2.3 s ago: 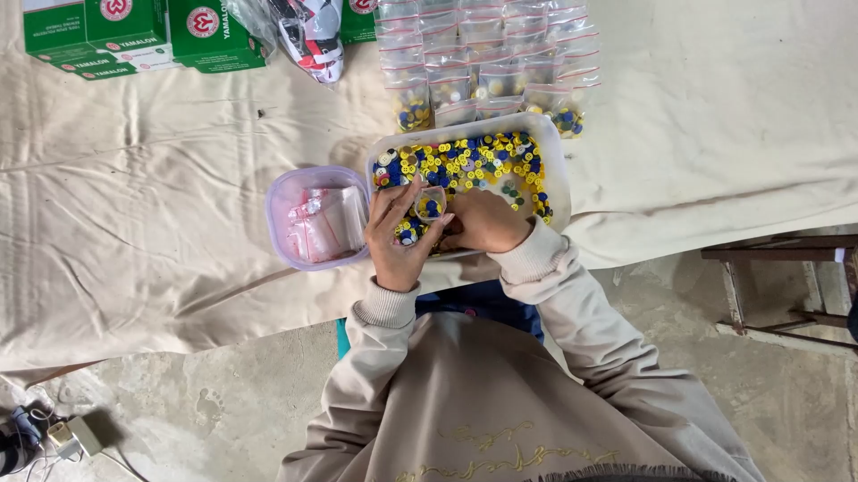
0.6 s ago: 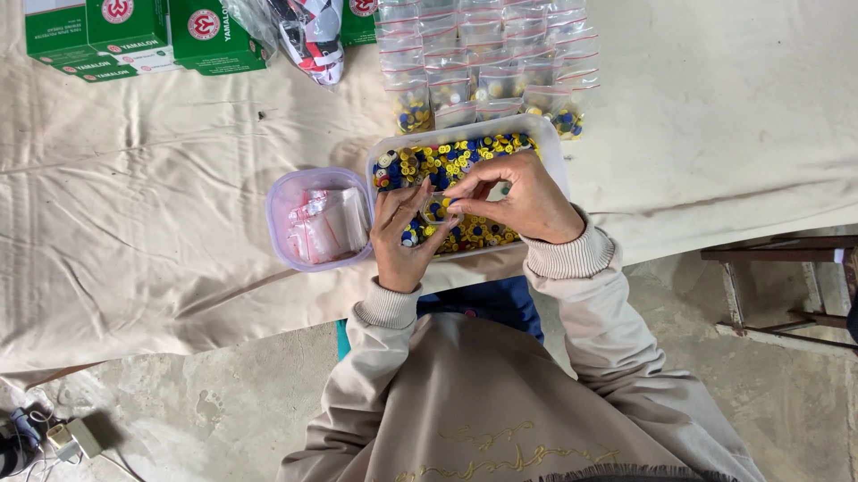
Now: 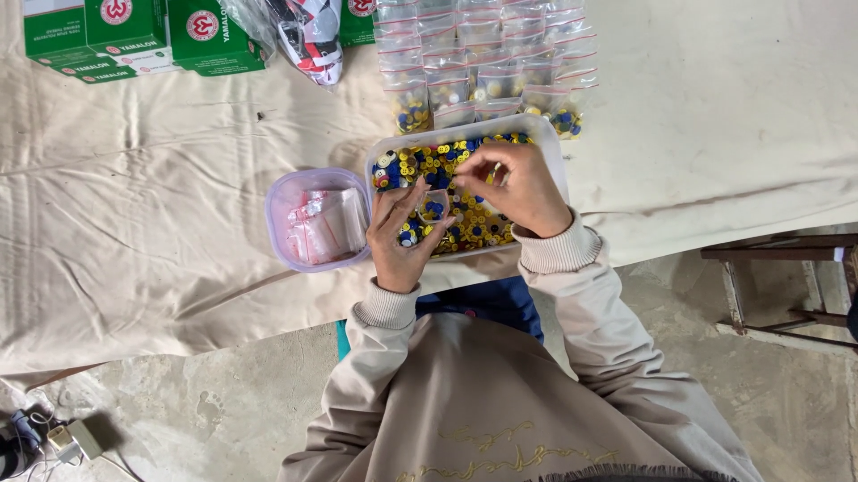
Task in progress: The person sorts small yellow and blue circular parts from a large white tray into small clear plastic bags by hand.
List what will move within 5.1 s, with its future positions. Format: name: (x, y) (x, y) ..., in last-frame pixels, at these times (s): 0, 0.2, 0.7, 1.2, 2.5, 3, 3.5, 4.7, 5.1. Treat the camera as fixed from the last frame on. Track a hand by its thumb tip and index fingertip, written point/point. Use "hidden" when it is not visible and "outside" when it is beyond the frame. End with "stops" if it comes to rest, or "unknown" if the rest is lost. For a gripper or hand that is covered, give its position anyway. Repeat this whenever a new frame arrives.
small clear zip bag of yellow and blue buttons: (432, 208) (430, 207) (432, 207) (437, 210) (444, 208) (445, 207) (445, 209) (467, 199) (473, 217)
left hand: (443, 215)/(420, 177) (442, 215)/(418, 178) (445, 215)/(420, 177) (451, 216)/(427, 179) (459, 216)/(440, 185) (456, 218)/(433, 179) (457, 218)/(434, 179) (496, 217)/(488, 198) (483, 198)/(488, 191)
right hand: (454, 178)/(455, 173) (459, 221)/(465, 208) (451, 233)/(455, 225) (474, 201)/(472, 190) (452, 204)/(450, 178) (469, 230)/(474, 217) (477, 218)/(472, 214) (483, 189)/(479, 184) (481, 192)/(478, 186)

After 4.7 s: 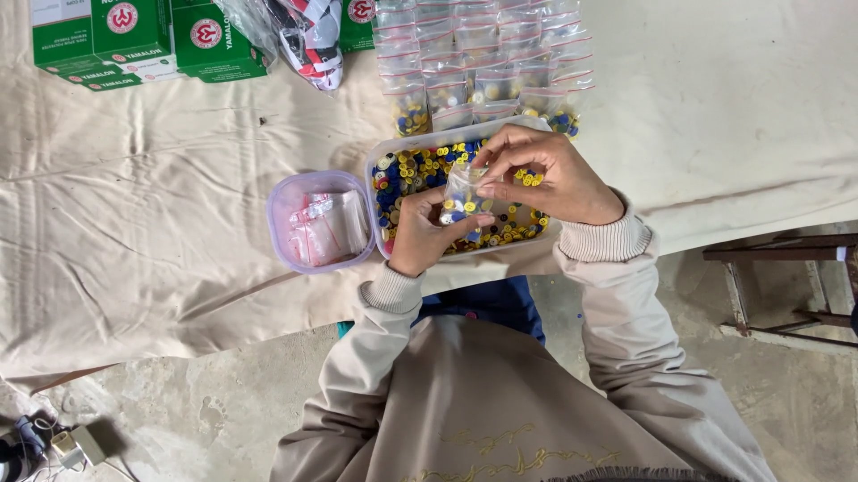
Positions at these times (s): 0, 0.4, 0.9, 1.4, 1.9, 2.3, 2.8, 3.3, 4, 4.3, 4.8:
small clear zip bag of yellow and blue buttons: (463, 197) (469, 215) (430, 142) (402, 112) (405, 113) stops
small clear zip bag: hidden hidden hidden hidden hidden hidden hidden (342, 217) (458, 182) (458, 189) (450, 187)
left hand: (493, 217)/(486, 198) (480, 199)/(485, 191) (430, 156)/(420, 157) (395, 117)/(392, 100) (393, 127)/(392, 118) (389, 113)/(392, 93) (333, 234)/(319, 213) (334, 203)/(337, 193) (454, 220)/(449, 212) (454, 214)/(450, 215) (452, 212)/(451, 219)
right hand: (480, 189)/(476, 184) (478, 192)/(475, 186) (502, 179)/(498, 153) (528, 186)/(529, 174) (526, 181)/(529, 172) (526, 182)/(527, 174) (522, 185)/(522, 180) (507, 198)/(511, 190) (455, 227)/(461, 206) (463, 222)/(469, 190) (472, 212)/(478, 181)

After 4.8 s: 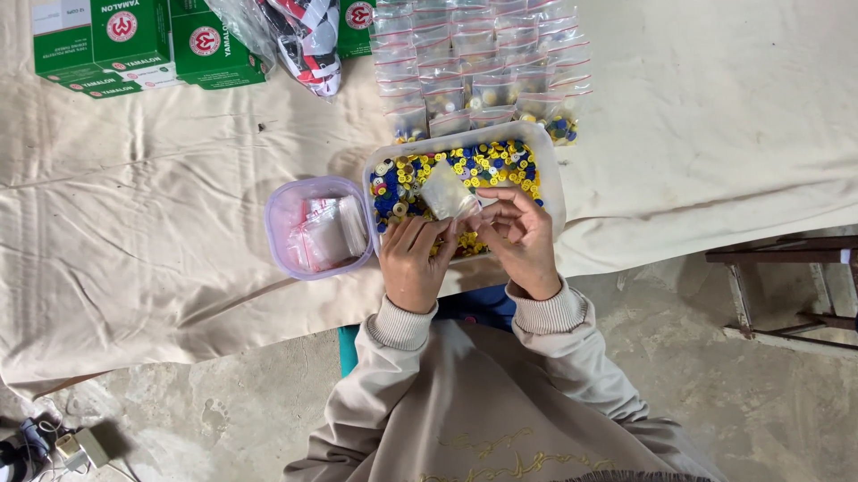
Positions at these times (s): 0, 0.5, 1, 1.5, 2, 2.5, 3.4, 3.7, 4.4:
small clear zip bag: (449, 194) (444, 209) (461, 236) (467, 226) (469, 213) (389, 190) (445, 208) (446, 209) (413, 200)
left hand: (451, 220)/(450, 226) (478, 239)/(456, 223) (458, 219)/(472, 202) (438, 214)/(434, 190) (459, 218)/(466, 202) (411, 199)/(372, 165) (456, 219)/(430, 185) (458, 220)/(430, 186) (431, 213)/(397, 175)
right hand: (471, 219)/(477, 189) (473, 216)/(468, 212) (473, 242)/(465, 242) (482, 236)/(486, 218) (456, 222)/(476, 214) (440, 234)/(437, 229) (464, 213)/(463, 199) (449, 212)/(449, 192) (457, 182)/(458, 172)

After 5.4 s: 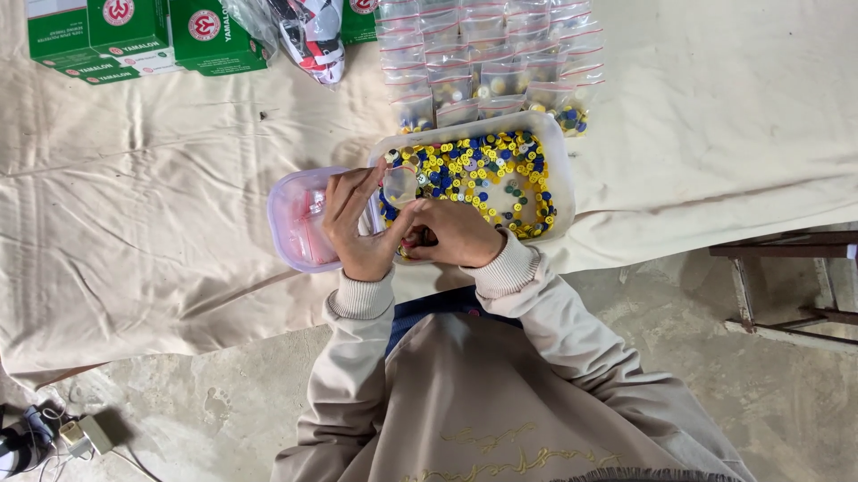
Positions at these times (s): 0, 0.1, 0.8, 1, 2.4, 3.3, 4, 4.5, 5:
small clear zip bag: (399, 185) (402, 185) (445, 203) (450, 203) (446, 202) (427, 198) (437, 201) (421, 196) (418, 197)
pink button: hidden hidden (481, 189) (454, 196) hidden hidden hidden hidden hidden
left hand: (419, 196)/(383, 162) (422, 194)/(386, 160) (458, 213)/(434, 179) (463, 213)/(440, 179) (460, 213)/(434, 175) (443, 212)/(412, 175) (450, 211)/(426, 180) (437, 209)/(406, 173) (434, 210)/(404, 174)
right hand: (407, 252)/(412, 235) (412, 244)/(419, 234) (485, 199)/(484, 189) (473, 203)/(472, 193) (458, 192)/(458, 171) (483, 203)/(481, 194) (450, 203)/(445, 178) (428, 235)/(436, 222) (451, 216)/(452, 210)

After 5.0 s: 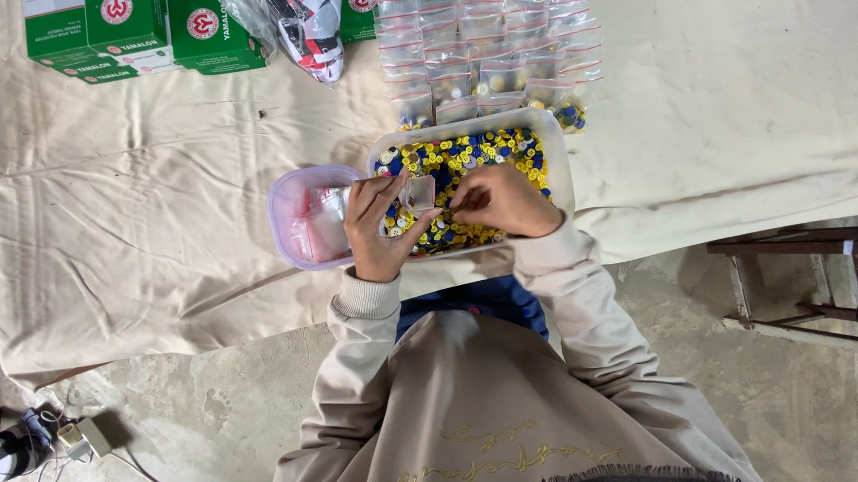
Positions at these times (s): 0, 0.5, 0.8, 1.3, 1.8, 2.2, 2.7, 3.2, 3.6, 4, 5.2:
small clear zip bag: (418, 193) (442, 198) (440, 199) (378, 184) (390, 189) (431, 200) (436, 203) (428, 202) (388, 203) (399, 201) (397, 200)
pale yellow buttons: hidden hidden hidden hidden hidden (466, 183) (456, 192) (425, 206) hidden hidden hidden
left hand: (434, 206)/(404, 170) (451, 210)/(429, 179) (452, 212)/(430, 178) (402, 197)/(361, 161) (412, 202)/(375, 167) (445, 213)/(418, 175) (450, 213)/(426, 177) (444, 212)/(420, 178) (407, 213)/(372, 181) (419, 213)/(387, 178) (416, 212)/(383, 176)
right hand: (451, 213)/(452, 207) (454, 203)/(447, 188) (446, 199)/(446, 180) (413, 205)/(414, 186) (416, 216)/(427, 212) (463, 197)/(464, 182) (441, 205)/(455, 194) (433, 187)/(439, 170) (419, 166)/(413, 158) (410, 162)/(413, 164) (425, 159)/(421, 159)

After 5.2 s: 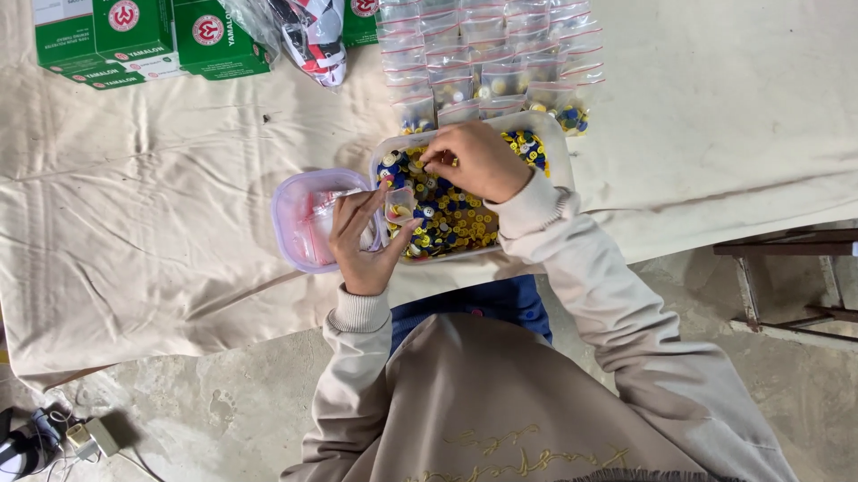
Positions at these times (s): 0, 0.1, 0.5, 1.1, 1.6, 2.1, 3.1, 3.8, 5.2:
small clear zip bag: (398, 205) (397, 204) (402, 202) (424, 203) (430, 206) (422, 202) (417, 202) (434, 204) (416, 199)
yellow button: hidden hidden hidden (450, 180) (436, 198) hidden hidden hidden hidden
cream button: hidden hidden hidden hidden hidden hidden (452, 184) (446, 197) (416, 199)
left hand: (418, 217)/(385, 181) (416, 214)/(382, 181) (421, 214)/(388, 178) (439, 214)/(410, 178) (447, 213)/(421, 181) (436, 212)/(410, 178) (432, 213)/(402, 178) (449, 214)/(423, 180) (434, 210)/(402, 176)
right hand: (426, 164)/(423, 164) (424, 170)/(423, 161) (423, 172)/(426, 171) (450, 184)/(446, 176) (438, 202)/(434, 192) (438, 179)/(435, 166) (452, 184)/(452, 176) (448, 202)/(443, 195) (446, 197)/(448, 193)

